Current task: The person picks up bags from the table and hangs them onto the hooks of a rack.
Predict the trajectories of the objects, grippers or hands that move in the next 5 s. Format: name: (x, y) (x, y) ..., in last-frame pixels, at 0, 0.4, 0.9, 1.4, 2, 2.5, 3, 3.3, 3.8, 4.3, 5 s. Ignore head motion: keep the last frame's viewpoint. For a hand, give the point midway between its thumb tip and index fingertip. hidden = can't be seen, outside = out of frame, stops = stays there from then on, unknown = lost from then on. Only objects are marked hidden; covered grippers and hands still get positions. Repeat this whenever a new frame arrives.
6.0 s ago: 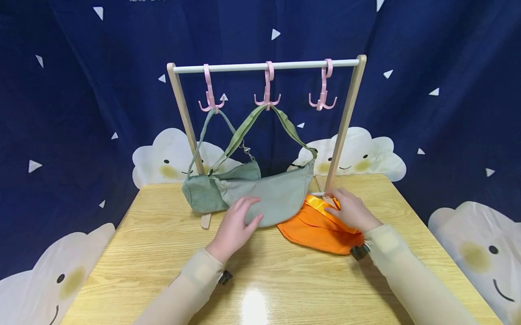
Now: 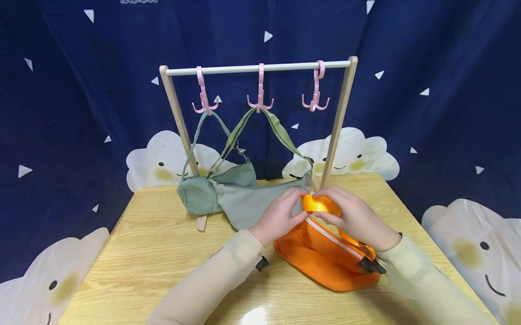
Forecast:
orange waist bag: (327, 255) (328, 255) (328, 255) (329, 255) (331, 247) (332, 246) (331, 246) (331, 245) (328, 242) (331, 228) (336, 225)
left hand: (311, 203) (306, 194) (298, 185) (299, 173) (304, 158) (309, 151) (308, 144) (309, 141) (309, 138) (311, 134) (317, 131)
right hand: (317, 207) (328, 196) (337, 184) (342, 169) (348, 149) (351, 131) (349, 121) (347, 116) (343, 109) (344, 104) (348, 97)

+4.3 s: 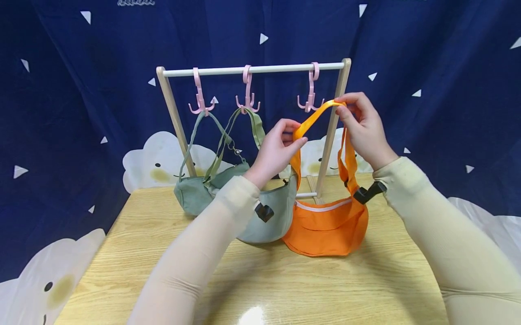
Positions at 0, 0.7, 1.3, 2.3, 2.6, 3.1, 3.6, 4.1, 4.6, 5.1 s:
left hand: (305, 134) (311, 131) (321, 140) (306, 121) (300, 117) (294, 116) (291, 121) (293, 127) stops
right hand: (337, 104) (340, 98) (345, 105) (337, 96) (330, 95) (321, 96) (319, 100) (318, 107) stops

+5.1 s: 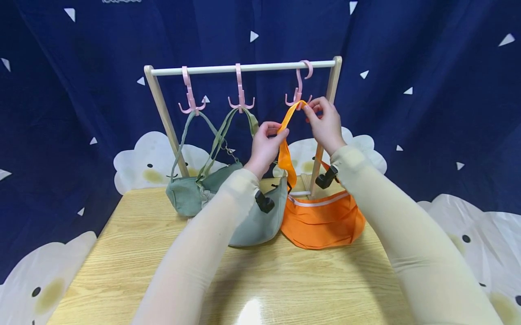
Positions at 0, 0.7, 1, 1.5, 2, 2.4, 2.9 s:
left hand: (287, 128) (293, 145) (295, 157) (288, 169) (284, 192) (282, 206) (276, 217)
right hand: (309, 107) (311, 126) (312, 133) (306, 153) (299, 167) (302, 170) (303, 170)

